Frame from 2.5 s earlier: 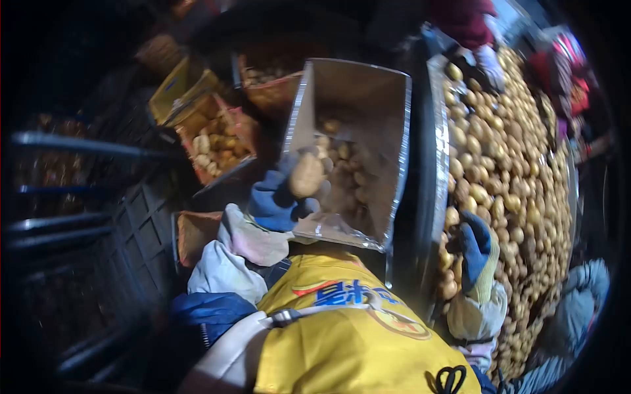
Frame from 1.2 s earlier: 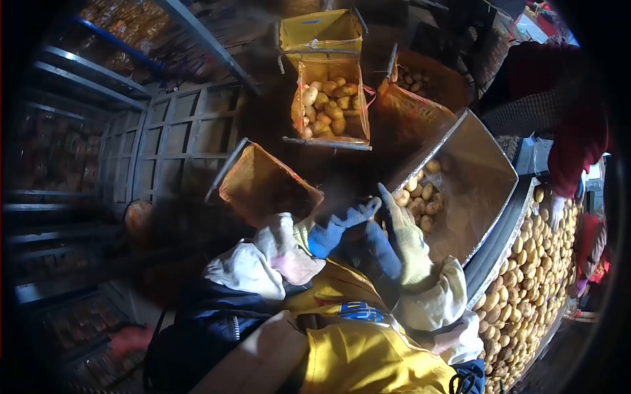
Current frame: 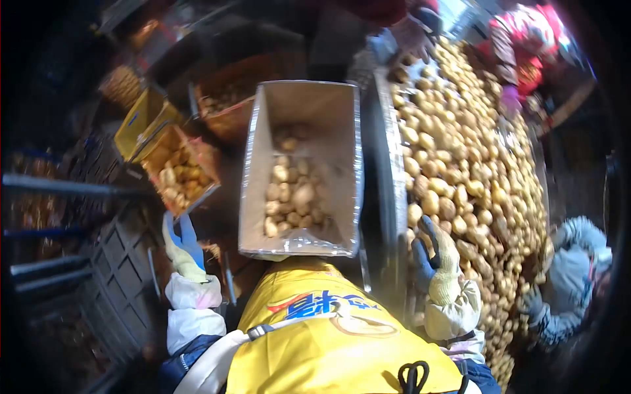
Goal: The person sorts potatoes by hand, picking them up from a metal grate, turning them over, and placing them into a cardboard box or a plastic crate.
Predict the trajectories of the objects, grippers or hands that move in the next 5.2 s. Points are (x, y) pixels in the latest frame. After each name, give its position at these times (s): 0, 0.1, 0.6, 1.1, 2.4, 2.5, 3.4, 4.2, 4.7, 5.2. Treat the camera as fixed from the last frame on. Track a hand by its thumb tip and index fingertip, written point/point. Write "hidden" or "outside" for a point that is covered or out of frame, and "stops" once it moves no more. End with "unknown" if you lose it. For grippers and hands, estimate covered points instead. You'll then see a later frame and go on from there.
handful of small potatoes: hidden hidden hidden hidden (418, 164) (418, 163) (368, 178) (349, 158) (331, 155) (326, 158)
left hand: (188, 221)/(174, 214) (214, 202)/(198, 188) (429, 177)/(431, 153) (427, 128)/(425, 111) (430, 146)/(434, 152) (429, 147)/(434, 153) (377, 153)/(387, 168) (350, 132)/(370, 149) (322, 125)/(349, 139) (295, 151)/(325, 156)
right hand: (416, 247)/(426, 221) (427, 257)/(441, 229) (455, 200)/(454, 175) (473, 152)/(455, 142) (448, 123)/(453, 117) (445, 124)/(451, 117) (418, 136)/(414, 115) (410, 128)/(403, 113) (410, 135)/(404, 125) (339, 188)/(323, 159)

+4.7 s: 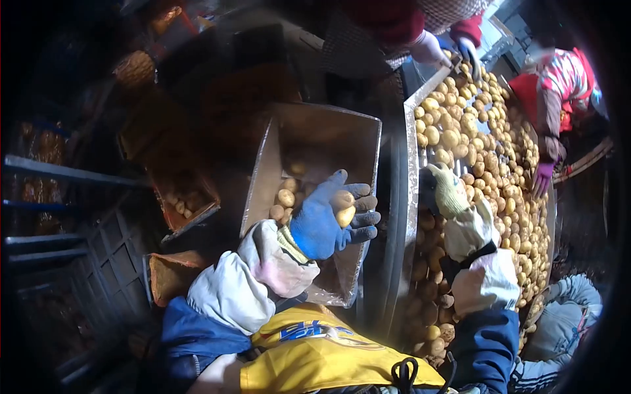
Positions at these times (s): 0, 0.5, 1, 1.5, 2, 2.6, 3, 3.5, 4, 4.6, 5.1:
handful of small potatoes: (343, 208) (337, 216) (182, 288) hidden hidden hidden hidden hidden hidden hidden hidden
yellow potato: hidden hidden hidden hidden hidden hidden hidden hidden (407, 239) (385, 260) (375, 266)
left hand: (339, 173)/(366, 190) (304, 202)/(337, 213) (162, 271)/(174, 270) (178, 268)/(170, 261) (425, 268)/(432, 249) (426, 266)/(425, 250) (415, 272)/(426, 258) (427, 274)/(435, 257) (419, 217)/(428, 215) (400, 238)/(407, 244) (391, 239)/(395, 251)
right hand: (431, 182)/(426, 169) (347, 258)/(335, 230) (361, 291)/(357, 275) (438, 321)/(450, 303) (461, 266)/(461, 239) (466, 261)/(466, 229) (465, 221)/(466, 201) (456, 213)/(461, 199) (445, 224)/(451, 201) (437, 310)/(451, 279) (436, 257)/(437, 228)

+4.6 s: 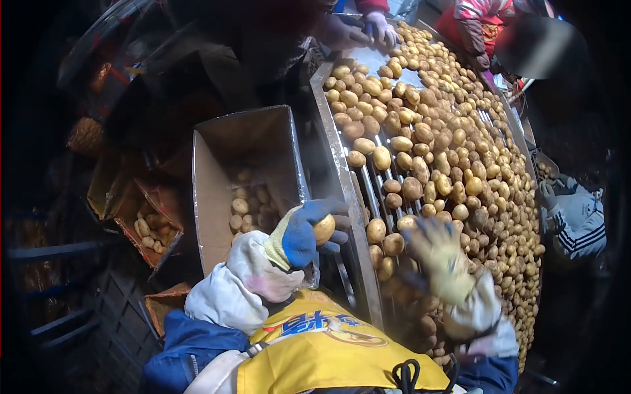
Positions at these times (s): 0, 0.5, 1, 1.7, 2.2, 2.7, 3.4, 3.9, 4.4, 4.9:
yellow potato: (322, 230) (316, 238) (321, 247) (341, 231) (272, 215) (238, 262) (200, 283) (175, 307) (121, 249) hidden
brown potato: hidden hidden (398, 173) (382, 172) (276, 180) hidden hidden hidden hidden hidden
left hand: (327, 203)/(343, 208) (320, 208)/(336, 218) (325, 216)/(342, 225) (342, 222)/(352, 199) (259, 179)/(283, 187) (224, 227)/(249, 230) (190, 279)/(187, 255) (155, 291)/(175, 295) (111, 254)/(118, 244) (249, 195)/(249, 174)
right hand: (405, 264)/(407, 227) (389, 211)/(377, 183) (390, 261)/(382, 235) (376, 186)/(384, 155) (377, 151)/(369, 131) (324, 202)/(325, 172) (340, 258)/(332, 232) (340, 258)/(333, 232) (348, 255)/(342, 232) (347, 267)/(344, 241)

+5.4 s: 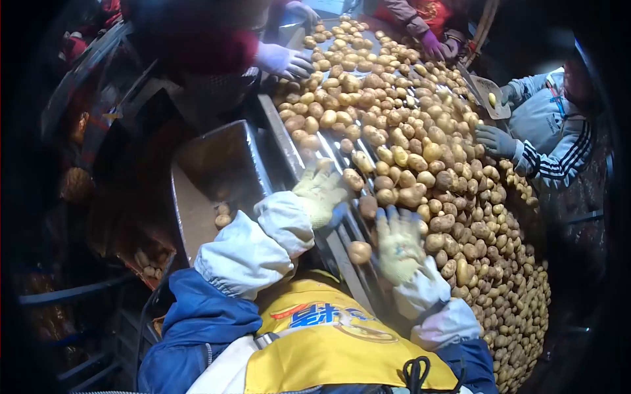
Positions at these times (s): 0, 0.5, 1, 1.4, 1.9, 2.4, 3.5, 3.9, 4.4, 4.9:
large round potato: hidden hidden hidden hidden hidden hidden hidden hidden (385, 229) (364, 220)
left hand: (338, 207)/(343, 189) (347, 190)/(351, 173) (381, 202)/(375, 191) (377, 277)/(379, 256) (365, 249)/(375, 232) (348, 228)/(356, 209) (347, 218)/(359, 197) (359, 218)/(366, 186) (362, 208)/(361, 183) (323, 211)/(350, 198)
right hand: (385, 260)/(389, 229) (422, 197)/(431, 170) (406, 179)/(412, 155) (392, 246)/(396, 219) (389, 257)/(402, 223) (405, 268)/(414, 242) (382, 203)/(377, 185) (377, 202)/(383, 190) (380, 230)/(380, 218) (357, 254)/(357, 229)

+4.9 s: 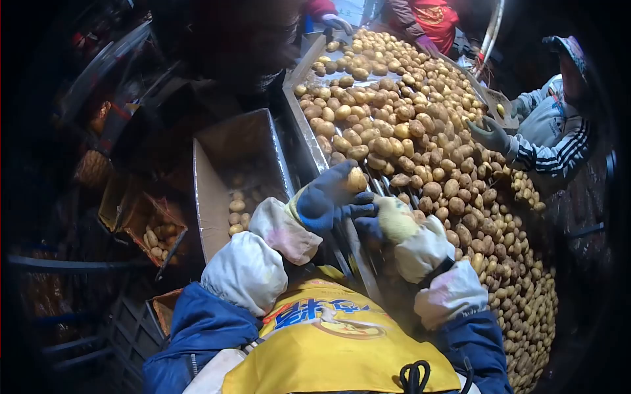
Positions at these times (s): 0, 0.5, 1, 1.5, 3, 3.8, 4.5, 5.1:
large round potato: (374, 190) (350, 174) (365, 193) (349, 188) (179, 256) (151, 276) hidden hidden
spotted oblong potato: (355, 180) (350, 201) (361, 218) (340, 219) (187, 279) (159, 290) (208, 195) hidden
left hand: (336, 175)/(361, 167) (355, 179)/(372, 162) (374, 191)/(385, 171) (342, 171)/(368, 181) (157, 253)/(172, 238) (134, 274)/(145, 263) (185, 184)/(208, 178) (363, 205)/(371, 189)
right hand: (367, 230)/(367, 208) (366, 191)/(369, 168) (383, 181)/(378, 170) (387, 175)/(382, 162) (290, 224)/(287, 206) (318, 216)/(310, 202) (341, 205)/(339, 191) (392, 165)/(395, 139)

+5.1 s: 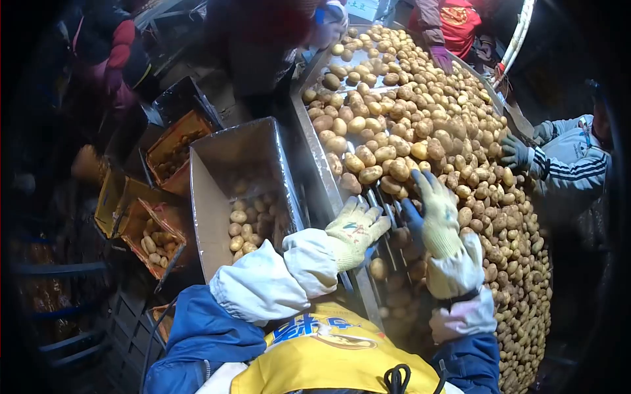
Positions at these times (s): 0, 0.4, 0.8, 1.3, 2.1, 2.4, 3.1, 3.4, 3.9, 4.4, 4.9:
oval tan potato: hidden hidden hidden hidden (384, 144) (248, 171) hidden hidden hidden hidden hidden
small brown potato: hidden hidden hidden hidden hidden hidden hidden (396, 124) (291, 186) hidden hidden
left hand: (374, 240)/(385, 223) (363, 177)/(377, 162) (386, 231)/(390, 206) (381, 233)/(388, 211) (384, 228)/(389, 214) (380, 227)/(384, 211) (350, 151)/(349, 137) (346, 149)/(343, 133) (284, 185)/(282, 171) (378, 260)/(390, 234) (350, 174)/(372, 149)
right hand: (410, 199)/(416, 170) (400, 144)/(401, 121) (404, 197)/(400, 166) (399, 199)/(412, 170) (383, 141)/(387, 129) (364, 149)/(374, 123) (384, 136)/(385, 123) (391, 131)/(398, 122) (297, 222)/(310, 187) (391, 286)/(411, 247) (394, 200)/(397, 163)

